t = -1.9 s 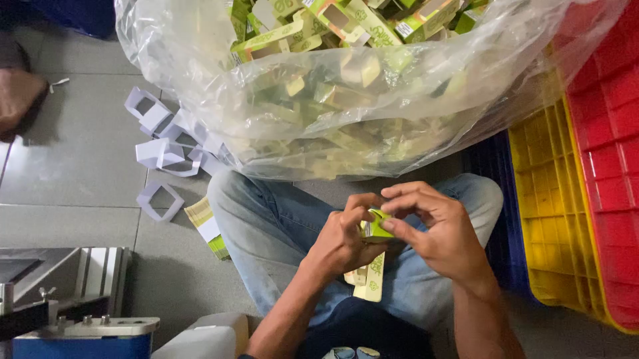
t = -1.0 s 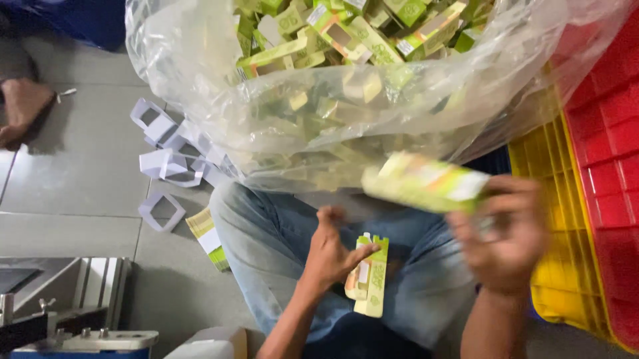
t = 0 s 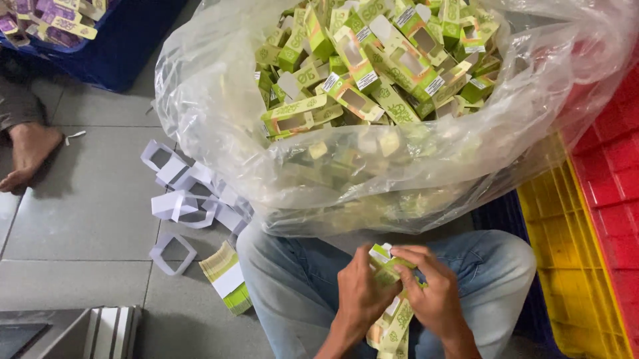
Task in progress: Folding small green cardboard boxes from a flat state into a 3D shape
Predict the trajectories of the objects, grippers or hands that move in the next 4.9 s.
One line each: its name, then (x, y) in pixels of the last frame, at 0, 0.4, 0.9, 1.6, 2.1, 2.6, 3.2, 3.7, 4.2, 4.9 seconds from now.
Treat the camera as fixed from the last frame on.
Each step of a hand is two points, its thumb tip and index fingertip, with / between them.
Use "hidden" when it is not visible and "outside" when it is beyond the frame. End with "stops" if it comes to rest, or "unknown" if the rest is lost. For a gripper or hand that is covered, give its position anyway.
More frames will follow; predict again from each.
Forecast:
green cardboard window box: (387, 265) (426, 261) (433, 246) (417, 243) (412, 237) (412, 236) (410, 238) (482, 211) (449, 167) (410, 114)
green cardboard window box: (393, 324) (393, 324) (393, 324) (393, 324) (393, 324) (393, 324) (393, 324) (393, 324) (393, 324) (413, 280)
left hand: (396, 278)/(375, 247) (413, 260)/(411, 243) (421, 262)/(408, 238) (416, 257)/(417, 225) (411, 257)/(415, 221) (415, 257)/(411, 215) (414, 258)/(400, 215) (420, 248)/(375, 186) (397, 266)/(388, 232) (417, 313)/(395, 244)
right hand: (397, 271)/(395, 252) (421, 265)/(426, 233) (427, 256)/(427, 246) (436, 246)/(432, 238) (428, 238)/(424, 230) (429, 258)/(418, 239) (413, 265)/(418, 233) (495, 246)/(547, 244) (458, 264)/(462, 261) (436, 283)/(439, 278)

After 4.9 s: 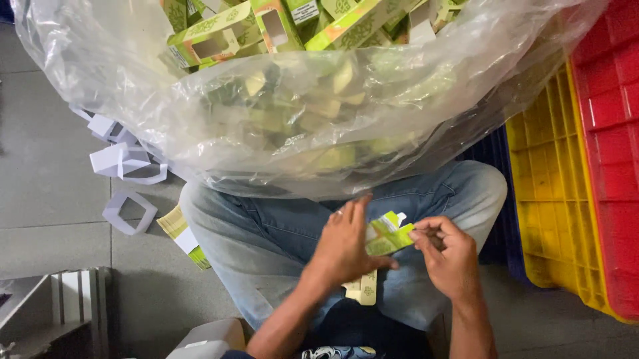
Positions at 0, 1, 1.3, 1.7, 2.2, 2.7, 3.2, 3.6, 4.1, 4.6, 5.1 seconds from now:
green cardboard window box: (387, 235) (393, 233) (392, 235) (394, 234) (392, 229) outside (436, 25) stops
green cardboard window box: (363, 287) (363, 287) (363, 287) (363, 287) (363, 287) (360, 261) (357, 271) (365, 231) (374, 233) (376, 247) (377, 249)
left hand: (391, 268)/(370, 196) (403, 239)/(385, 206) (399, 235)/(384, 217) (406, 238)/(387, 215) (400, 244)/(379, 206) (360, 256)/(338, 239) (350, 266)/(332, 263) (371, 246)/(358, 219) (386, 244)/(363, 224) (391, 254)/(367, 237) (393, 255)/(372, 237)
right hand: (413, 234)/(417, 229) (398, 232)/(400, 224) (399, 232)/(413, 213) (398, 225)/(399, 221) (390, 251)/(390, 222) (509, 98)/(558, 54) (363, 254)/(358, 235) (375, 249)/(364, 244) (379, 236)/(391, 227) (384, 244)/(393, 235) (385, 243)/(388, 240)

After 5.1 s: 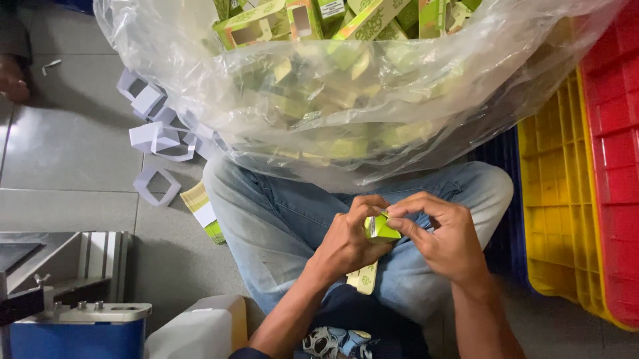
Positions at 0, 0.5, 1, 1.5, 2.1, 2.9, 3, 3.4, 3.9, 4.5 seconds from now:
green cardboard window box: (381, 226) (379, 224) (554, 26) (450, 9) stops
green cardboard window box: (362, 278) (362, 278) (364, 256) (361, 250) (375, 221) (376, 226) (376, 226) (376, 218) outside (326, 2)
green cardboard window box: hidden hidden hidden hidden (361, 276) (361, 276) (361, 276) (361, 276) (362, 252) (360, 218)
left hand: (396, 235)/(377, 214) (390, 244)/(371, 210) (359, 252)/(341, 233) (352, 243)/(345, 230) (381, 230)/(371, 205) (391, 234)/(373, 215) (391, 235)/(372, 214) (386, 235)/(364, 203) (352, 246)/(338, 238) (370, 224)/(351, 193)
right hand: (389, 222)/(392, 219) (393, 246)/(387, 217) (487, 171)/(533, 124) (373, 232)/(371, 221) (384, 225)/(394, 205) (384, 219)/(385, 215) (385, 218)/(385, 215) (384, 245)/(385, 216) (427, 171)/(448, 120) (374, 218)/(376, 200)

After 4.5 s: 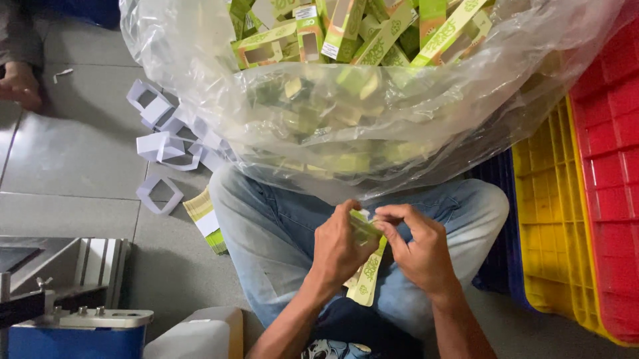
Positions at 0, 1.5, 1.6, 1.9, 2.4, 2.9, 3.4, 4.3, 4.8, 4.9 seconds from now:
green cardboard window box: (364, 229) (380, 229) (381, 228) (376, 227) outside (428, 66) stops
green cardboard window box: (364, 279) (364, 279) (364, 279) (364, 279) (367, 263) (368, 230) (383, 225) (388, 225) (383, 221) (385, 219)
left hand: (373, 235)/(356, 205) (392, 240)/(373, 221) (394, 241)/(373, 221) (387, 246)/(366, 215) (358, 260)/(345, 249) (380, 260)/(356, 205) (395, 232)/(389, 208) (403, 236)/(383, 220) (395, 243)/(371, 210) (393, 239)/(370, 208)
right hand: (378, 229)/(381, 212) (385, 225)/(385, 221) (390, 220)/(384, 218) (387, 252)/(381, 219) (455, 159)/(481, 117) (382, 231)/(382, 210) (386, 223)/(401, 205) (396, 219)/(397, 216) (391, 247)/(391, 214) (390, 242)/(394, 209)

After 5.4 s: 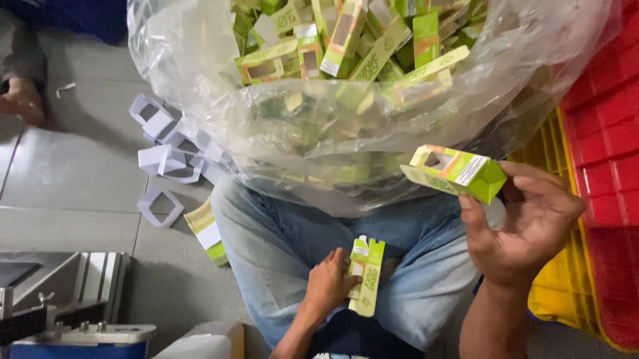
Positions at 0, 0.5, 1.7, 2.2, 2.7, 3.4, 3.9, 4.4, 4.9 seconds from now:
green cardboard window box: (456, 173) (433, 14) hidden hidden hidden hidden hidden hidden hidden
green cardboard window box: (365, 274) (357, 277) (377, 223) (378, 228) (382, 231) (378, 231) (545, 160) (395, 45) (395, 45)
green cardboard window box: hidden hidden (363, 287) (363, 287) (363, 287) (363, 287) (364, 277) (368, 256) (382, 228)
left hand: (357, 280)/(343, 264) (335, 273)/(327, 264) (390, 235)/(361, 211) (392, 241)/(374, 221) (392, 242)/(377, 222) (391, 251)/(370, 216) (366, 270)/(346, 240) (359, 253)/(346, 248) (390, 244)/(383, 213)
right hand: (465, 201)/(529, 186) (387, 215)/(392, 185) (382, 222)/(396, 212) (386, 231)/(400, 211) (391, 225)/(391, 221) (384, 251)/(381, 233) (571, 219)/(618, 195) (388, 239)/(387, 222) (387, 234)/(402, 220)

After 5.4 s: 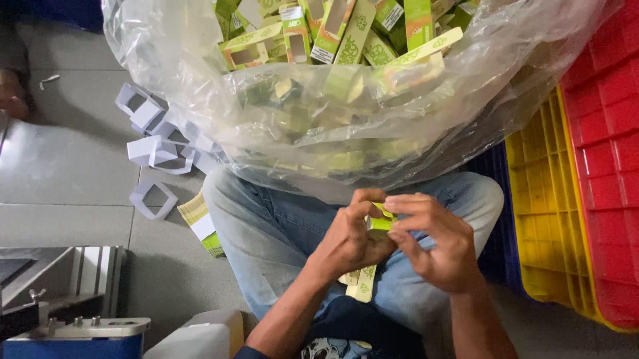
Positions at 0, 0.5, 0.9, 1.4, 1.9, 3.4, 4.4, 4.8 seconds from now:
green cardboard window box: (380, 219) (387, 223) (381, 218) (256, 17) (233, 40) stops
green cardboard window box: (360, 281) (360, 281) (360, 281) (361, 262) (364, 227) (385, 220) (472, 70) hidden
green cardboard window box: hidden hidden hidden hidden (361, 276) (361, 276) (365, 260) (361, 258)
left hand: (394, 228)/(376, 214) (394, 232)/(379, 215) (395, 236)/(367, 209) (347, 254)/(342, 240) (358, 233)/(354, 216) (397, 230)/(381, 213) (359, 253)/(344, 235) (350, 251)/(347, 239)
right hand: (391, 227)/(387, 225) (393, 213)/(394, 213) (388, 242)/(395, 209) (373, 214)/(376, 169) (389, 215)/(387, 207) (389, 219)/(393, 202) (474, 181)/(502, 171) (378, 218)/(379, 186)

